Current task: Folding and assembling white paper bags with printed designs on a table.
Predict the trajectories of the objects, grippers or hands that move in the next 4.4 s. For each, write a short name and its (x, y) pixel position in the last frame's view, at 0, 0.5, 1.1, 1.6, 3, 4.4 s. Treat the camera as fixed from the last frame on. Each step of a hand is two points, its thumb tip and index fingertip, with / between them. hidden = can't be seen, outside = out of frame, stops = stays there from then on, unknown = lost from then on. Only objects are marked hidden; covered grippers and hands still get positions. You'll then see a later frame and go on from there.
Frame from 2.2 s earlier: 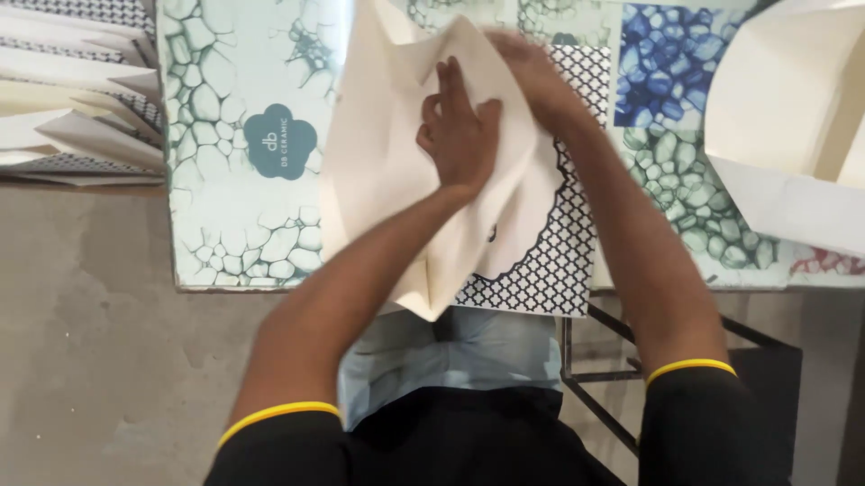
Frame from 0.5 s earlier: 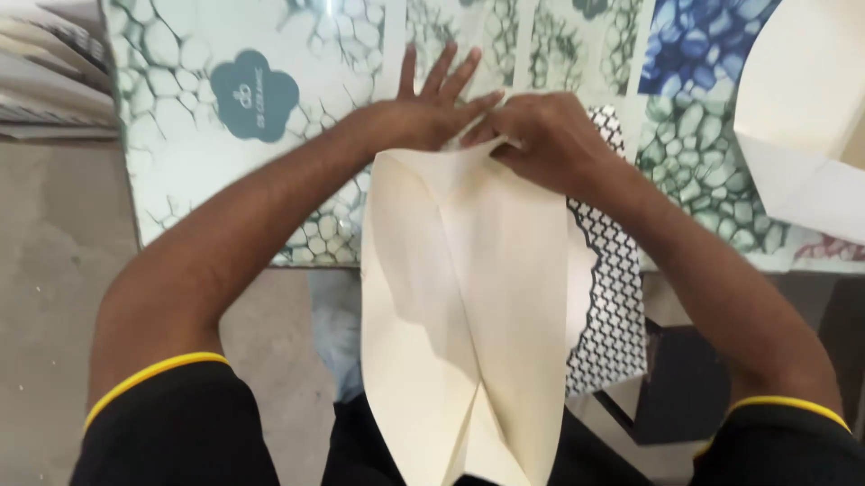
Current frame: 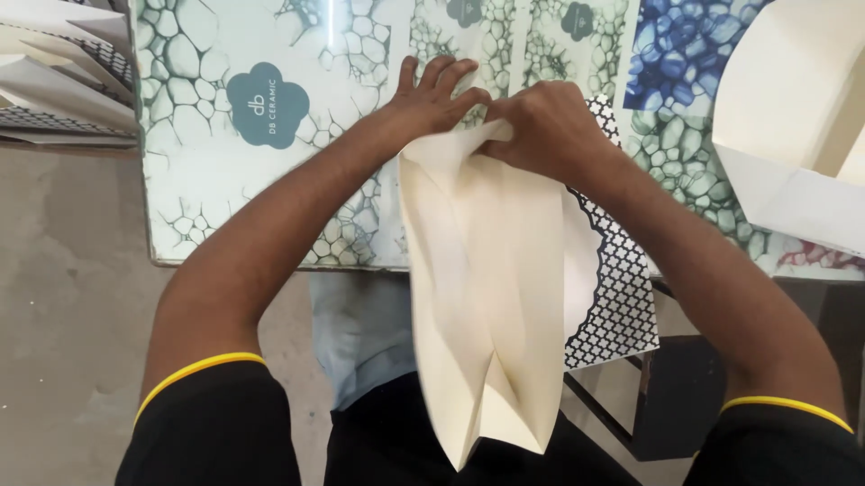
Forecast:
white paper bag with black lattice print: (514, 263) (498, 262) (484, 252) (480, 250) (478, 185) (471, 186)
left hand: (467, 150)/(485, 98) (427, 153)/(438, 110) (428, 95)/(433, 84) (426, 130)/(444, 69) (443, 118)/(448, 67) (431, 122)/(475, 50)
right hand: (483, 150)/(492, 128) (474, 139)/(495, 113) (476, 123)/(502, 103) (479, 106)/(495, 84) (478, 44)/(501, 31) (482, 51)/(484, 38)

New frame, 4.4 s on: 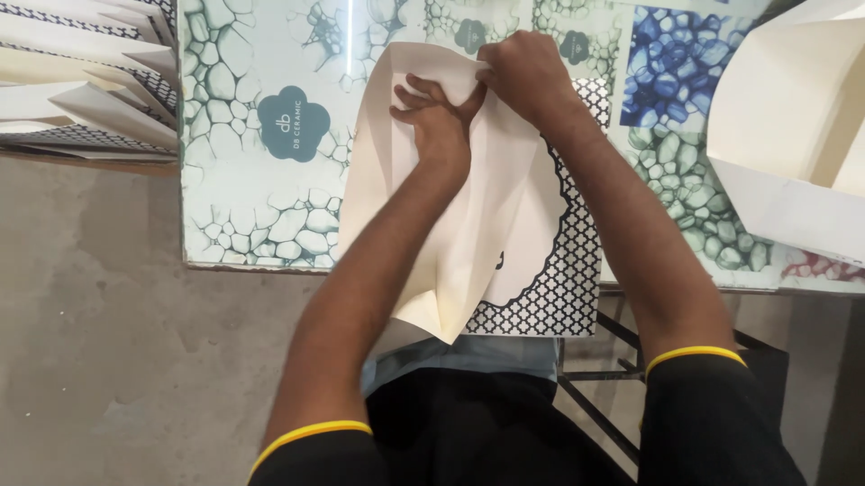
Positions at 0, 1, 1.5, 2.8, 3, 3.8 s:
white paper bag with black lattice print: (473, 200) (461, 239) (458, 243) (457, 240) (456, 237) (461, 231)
left hand: (435, 140)/(477, 74) (410, 141)/(443, 108) (437, 179)/(447, 116) (404, 164)/(399, 109) stops
right hand: (483, 75)/(484, 63) (498, 147)/(468, 114) (484, 172)/(468, 128) (491, 189)/(484, 131) (489, 197)/(484, 128) (492, 174)/(485, 107)

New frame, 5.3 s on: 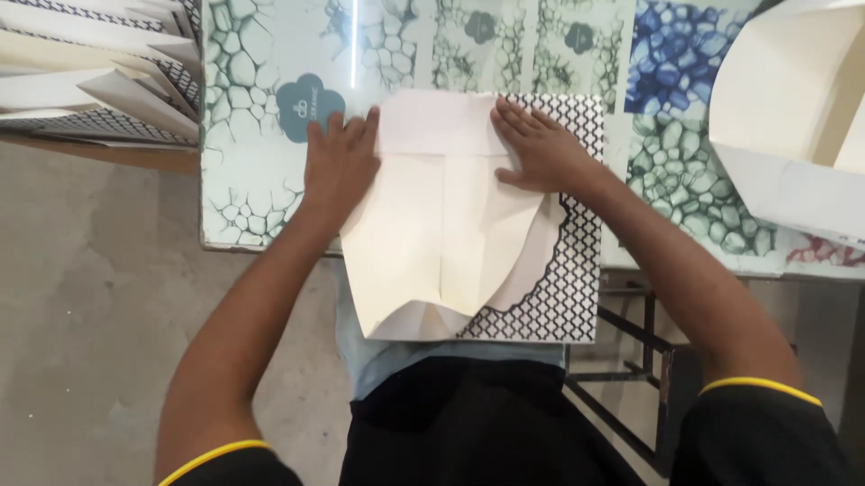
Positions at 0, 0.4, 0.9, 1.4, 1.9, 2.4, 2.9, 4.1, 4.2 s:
white paper bag with black lattice print: (470, 216) (476, 211) (470, 189) (506, 147) (517, 133) (510, 135) (526, 135) (523, 136) (507, 130)
left hand: (371, 157)/(370, 107) (341, 173)/(334, 129) (381, 272)/(376, 206) (438, 220)/(441, 203) (455, 225)/(424, 209) (435, 230)/(433, 219) (459, 230)/(477, 222) (473, 258)/(481, 226) (474, 267)/(485, 228)
right hand: (498, 174)/(496, 108) (501, 161)/(501, 102) (515, 67)/(505, 44) (522, 231)/(553, 177) (462, 231)/(463, 217) (469, 233)/(467, 218) (476, 239)/(474, 225) (502, 242)/(494, 228) (506, 239)/(499, 225)

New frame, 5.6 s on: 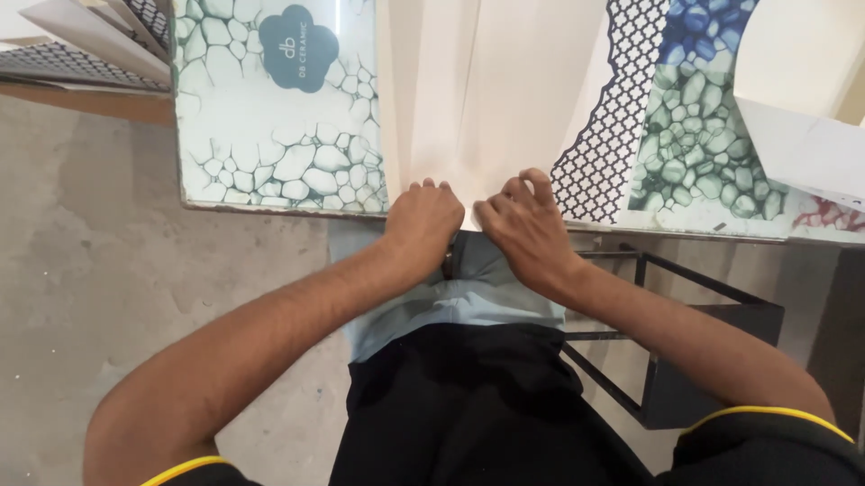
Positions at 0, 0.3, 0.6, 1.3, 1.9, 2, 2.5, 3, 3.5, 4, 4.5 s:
white paper bag with black lattice print: (511, 94) (516, 100) (509, 101) (509, 97) (510, 104) (516, 104) (518, 107) (514, 111) (511, 119) (514, 124) (488, 107)
left hand: (433, 228)/(434, 213) (431, 228)/(436, 203) (430, 252)/(449, 202) (451, 241)/(473, 208) (455, 237)/(468, 211) (452, 244)/(467, 214) (444, 247)/(471, 206) (409, 219)/(407, 214) (405, 225)/(407, 220) (410, 236)/(408, 229) (398, 207)/(405, 207)
right hand: (507, 218)/(495, 215) (495, 223)/(495, 234) (480, 232)/(480, 228) (452, 184)/(469, 174) (449, 171)/(471, 173) (450, 174)/(474, 173) (461, 188)/(474, 182) (502, 241)/(511, 223) (490, 231)/(472, 198) (486, 232)/(469, 198) (493, 223)/(500, 212)

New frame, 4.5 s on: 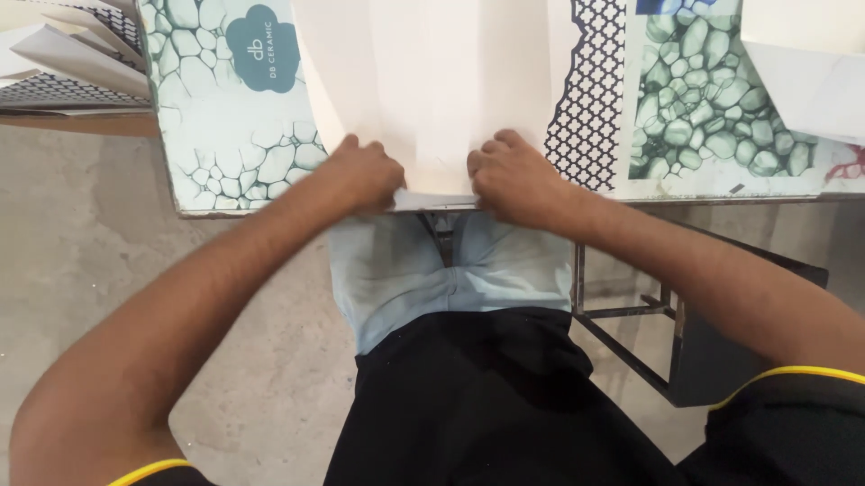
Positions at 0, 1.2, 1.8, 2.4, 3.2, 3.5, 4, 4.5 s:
white paper bag with black lattice print: (466, 74) (475, 50) (481, 44) (477, 44) (481, 43) (482, 36) (479, 37) (483, 45)
left hand: (386, 194)/(394, 192) (423, 126)/(455, 85) (450, 103)/(459, 59) (458, 94)/(457, 53) (428, 42)/(423, 9) (432, 44)/outside (480, 82)/(462, 20) (508, 89)/(502, 42)
right hand: (485, 200)/(492, 188) (458, 117)/(482, 83) (464, 100)/(474, 55) (465, 102)/(471, 57) (442, 133)/(463, 53) (456, 114)/(465, 53) (508, 95)/(496, 52) (512, 85)/(510, 51)

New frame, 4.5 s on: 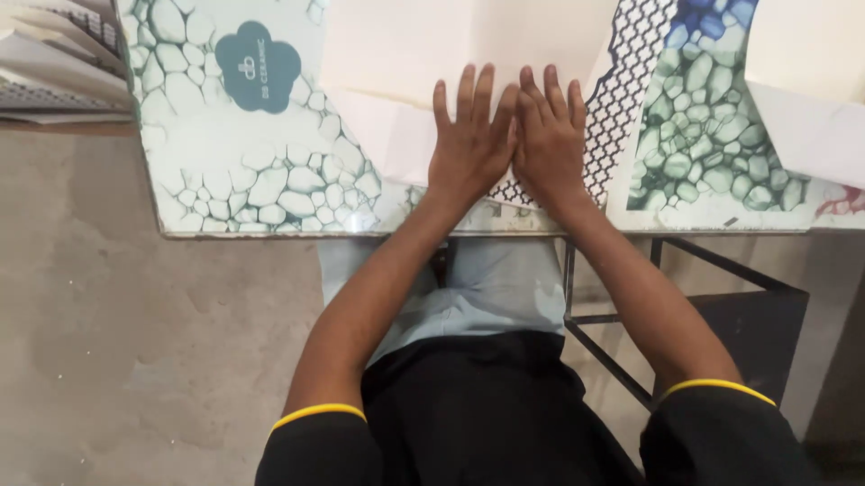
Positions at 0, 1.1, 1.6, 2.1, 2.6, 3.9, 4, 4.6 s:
white paper bag with black lattice print: (489, 74) (493, 76) (489, 85) (486, 91) (489, 95) (489, 89) (469, 111) (453, 113)
left hand: (512, 119)/(509, 74) (401, 192)/(333, 159) (386, 185)/(344, 166) (372, 165)/(332, 111) (384, 180)/(337, 130) (378, 153)/(377, 107) (319, 126)/(291, 87) (389, 216)/(384, 184)
right hand: (517, 116)/(517, 81) (450, 149)/(458, 96) (429, 167)/(416, 129) (400, 208)/(393, 133) unknown

